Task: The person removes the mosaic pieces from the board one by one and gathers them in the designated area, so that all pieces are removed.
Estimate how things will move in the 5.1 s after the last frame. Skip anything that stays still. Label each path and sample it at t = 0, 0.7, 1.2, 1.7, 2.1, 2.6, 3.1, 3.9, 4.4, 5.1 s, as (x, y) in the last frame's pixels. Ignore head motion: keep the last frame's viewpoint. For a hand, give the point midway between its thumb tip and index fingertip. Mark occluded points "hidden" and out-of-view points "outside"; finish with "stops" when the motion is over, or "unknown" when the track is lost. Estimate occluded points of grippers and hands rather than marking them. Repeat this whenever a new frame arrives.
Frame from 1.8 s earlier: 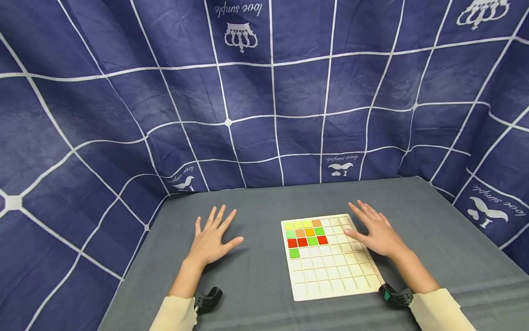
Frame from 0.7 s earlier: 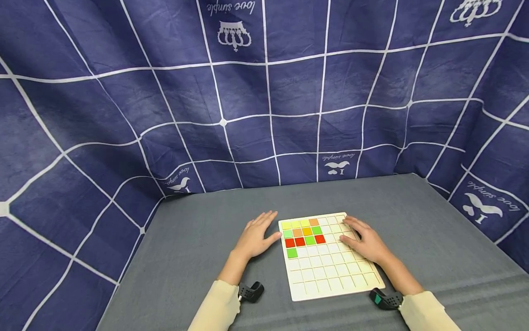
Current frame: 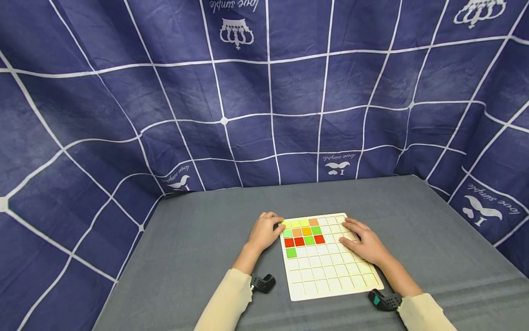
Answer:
yellow square mosaic tile: (287, 224) (286, 224) (286, 225) (287, 224) (287, 224) (285, 224) (277, 221) (273, 227) stops
left hand: (282, 225) (282, 226) (283, 225) (282, 225) (281, 224) (280, 223) (271, 220) (267, 226) stops

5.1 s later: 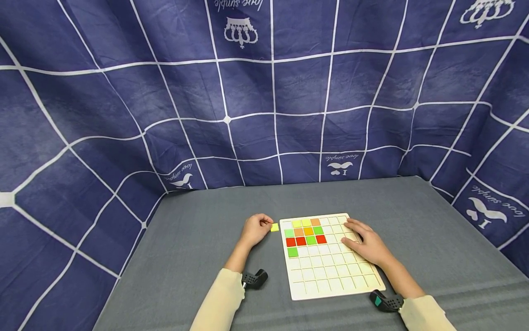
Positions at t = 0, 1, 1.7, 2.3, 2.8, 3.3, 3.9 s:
left hand: (268, 226) (282, 221) (292, 224) (295, 225) (294, 223) stops

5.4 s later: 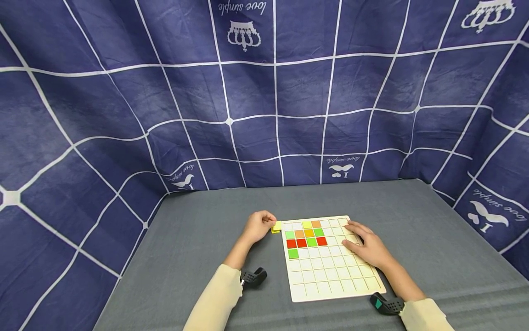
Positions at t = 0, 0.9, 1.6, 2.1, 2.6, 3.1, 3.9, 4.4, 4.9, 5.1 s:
yellow square mosaic tile: (277, 225) (269, 226) (263, 230) stops
left hand: (272, 224) (265, 225) (258, 229) (257, 229) (257, 229) (257, 228) (269, 222) (283, 222) (292, 223) (296, 223)

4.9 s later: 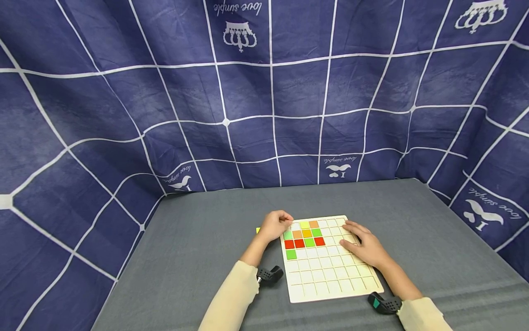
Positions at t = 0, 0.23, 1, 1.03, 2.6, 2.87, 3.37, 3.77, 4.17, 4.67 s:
yellow square mosaic tile: (304, 225) (304, 225) (304, 225) (304, 225) (305, 225) (303, 224) (297, 223) (292, 223) (287, 223) (281, 225)
left hand: (290, 224) (294, 223) (301, 225) (301, 226) (301, 224) (298, 223) (292, 222) (286, 222) (281, 223) (276, 224)

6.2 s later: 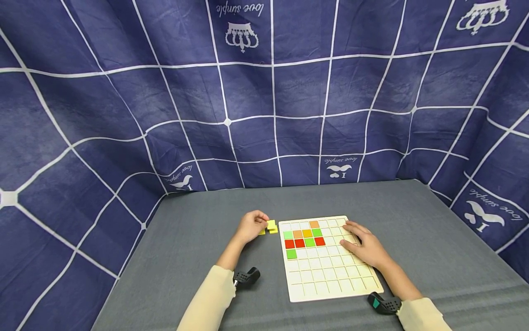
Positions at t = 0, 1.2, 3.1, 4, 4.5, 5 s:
yellow square mosaic tile: (271, 224) (260, 225) (249, 231) stops
left hand: (264, 225) (253, 225) (243, 232) (243, 231) (245, 228) (250, 226)

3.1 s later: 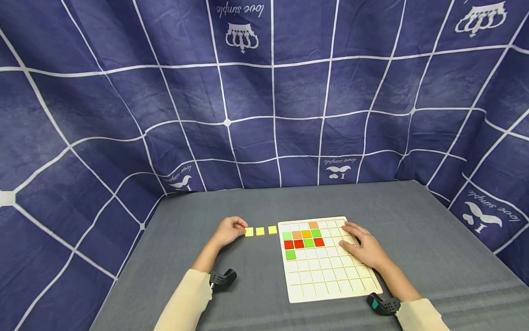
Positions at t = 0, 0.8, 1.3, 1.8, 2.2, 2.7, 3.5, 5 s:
left hand: (242, 233) (242, 231) (244, 229) (250, 227) (255, 226) (262, 225) (273, 224) (292, 226)

